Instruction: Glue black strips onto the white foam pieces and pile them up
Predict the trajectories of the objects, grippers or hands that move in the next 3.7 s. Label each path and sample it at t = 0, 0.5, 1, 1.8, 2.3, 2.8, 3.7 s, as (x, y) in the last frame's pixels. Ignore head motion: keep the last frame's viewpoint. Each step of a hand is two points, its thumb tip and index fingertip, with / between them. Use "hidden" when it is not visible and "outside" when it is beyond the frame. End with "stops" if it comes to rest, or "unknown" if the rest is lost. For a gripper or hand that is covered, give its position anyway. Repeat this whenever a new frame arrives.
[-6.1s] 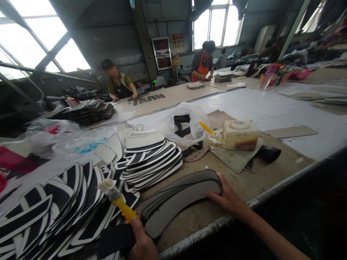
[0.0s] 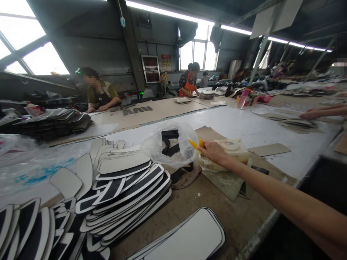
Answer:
yellow-handled glue brush: (202, 144) (210, 143) (227, 183) outside (226, 255) outside outside
right hand: (198, 149)/(200, 150) (207, 145)/(206, 147) (225, 172)/(225, 174) outside (220, 252)/(220, 250) outside outside

